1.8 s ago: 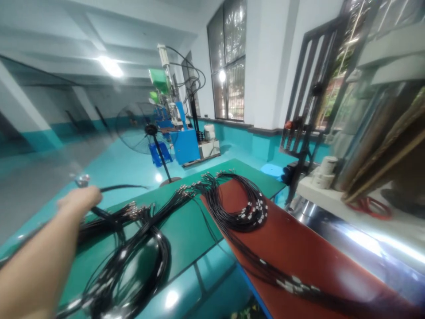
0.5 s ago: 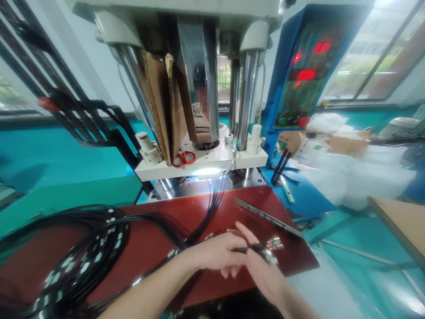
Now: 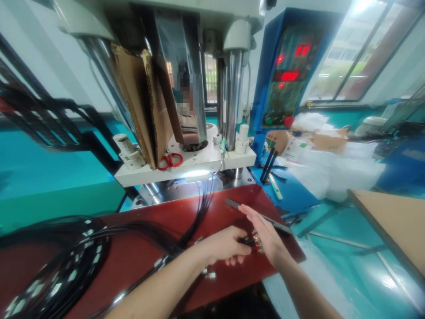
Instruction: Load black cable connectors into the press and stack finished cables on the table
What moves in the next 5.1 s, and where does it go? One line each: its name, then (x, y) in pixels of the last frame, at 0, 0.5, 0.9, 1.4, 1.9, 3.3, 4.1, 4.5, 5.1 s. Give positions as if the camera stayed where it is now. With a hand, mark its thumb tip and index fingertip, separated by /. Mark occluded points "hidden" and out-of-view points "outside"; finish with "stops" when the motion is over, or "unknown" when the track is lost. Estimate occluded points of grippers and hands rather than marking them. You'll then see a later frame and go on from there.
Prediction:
black cable bundle with metal connectors: (246, 241) (249, 231) (243, 230) (251, 231) (249, 228) (249, 224) (247, 222) (242, 223) (245, 218)
metal connector holder bar: (260, 216) (260, 216) (253, 221) (263, 214) (258, 209) (262, 211) (256, 208) (259, 209) (256, 207)
left hand: (251, 252)/(248, 253) (254, 243)/(254, 241) (253, 236)/(252, 234) (257, 241)/(253, 246) (257, 238)/(260, 247) (257, 228)/(251, 235) (257, 226)/(251, 231) (254, 216)/(246, 220) (251, 221)/(247, 224)
right hand: (253, 215)/(243, 205) (255, 211)/(246, 204) (280, 243)/(272, 239) (271, 224)/(258, 225) (264, 223)/(258, 235) (268, 225)/(260, 234) (262, 223)/(257, 233) (265, 224)/(259, 236) (262, 225)/(255, 228)

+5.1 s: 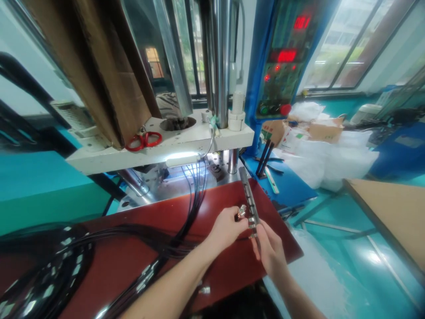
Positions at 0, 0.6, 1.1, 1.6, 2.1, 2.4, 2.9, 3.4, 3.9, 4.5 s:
black cable bundle with metal connectors: (239, 216) (236, 217) (233, 217) (233, 214) (230, 214) (227, 215) (226, 228) (219, 230) (217, 233) (217, 235)
metal connector holder bar: (251, 204) (248, 207) (244, 205) (246, 208) (242, 209) (238, 207) (242, 210) (239, 210) (237, 211) (235, 210)
left hand: (246, 220)/(241, 223) (243, 220)/(240, 224) (242, 220)/(238, 223) (242, 215)/(237, 219) (239, 218)/(237, 221) (236, 217)/(232, 221) (236, 209)/(228, 215) (227, 199)/(224, 207) (226, 207)/(223, 213) unknown
right hand: (257, 223)/(250, 226) (253, 222)/(247, 226) (250, 224)/(244, 220) (252, 225)/(245, 225) (249, 226)/(241, 222) (246, 229)/(239, 221) (251, 227)/(245, 216) (248, 227)/(243, 215) stops

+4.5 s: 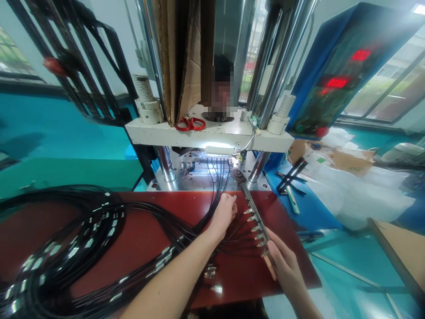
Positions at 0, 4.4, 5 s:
black cable bundle with metal connectors: (236, 237) (152, 257) (152, 257)
black cable bundle with molded connectors: (209, 214) (228, 197) (257, 230)
metal connector holder bar: (215, 158) hidden (236, 180)
right hand: (268, 240)/(261, 228) (235, 145)/(232, 148) (267, 173)/(265, 178)

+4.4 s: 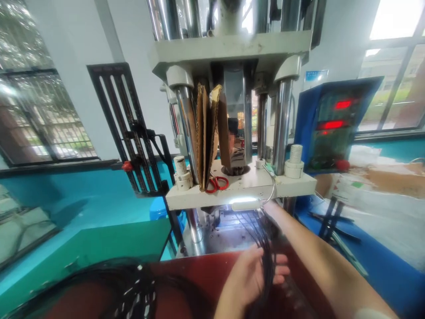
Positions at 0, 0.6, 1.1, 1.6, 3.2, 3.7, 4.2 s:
black cable bundle with metal connectors: (183, 288) (183, 288) (183, 288) (183, 288) (183, 288) (183, 288) outside
metal connector holder bar: hidden (300, 292) (300, 292) (300, 292) (300, 292) (300, 292) outside
black cable bundle with molded connectors: (267, 261) outside outside outside (131, 244) (116, 259) (102, 273)
metal connector holder bar: hidden (268, 233) (325, 241) (352, 300) (309, 289) stops
left hand: (263, 248)/(273, 244) (325, 294)/outside unknown
right hand: (255, 190)/(253, 194) (301, 222)/(300, 227) (363, 252)/(364, 254) outside/(386, 318) unknown

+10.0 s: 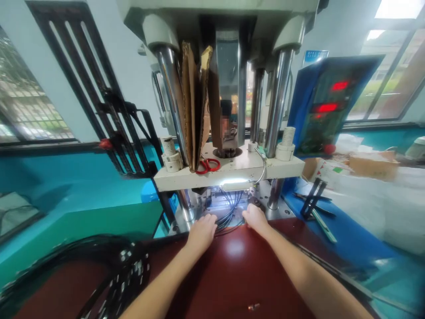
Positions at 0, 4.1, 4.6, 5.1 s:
left hand: (215, 226)/(216, 224) (217, 205)/(224, 194) (225, 205)/(232, 194) (217, 195)/(213, 195)
right hand: (245, 214)/(245, 215) (238, 190)/(234, 190) (241, 199)/(237, 195) (248, 193)/(246, 193)

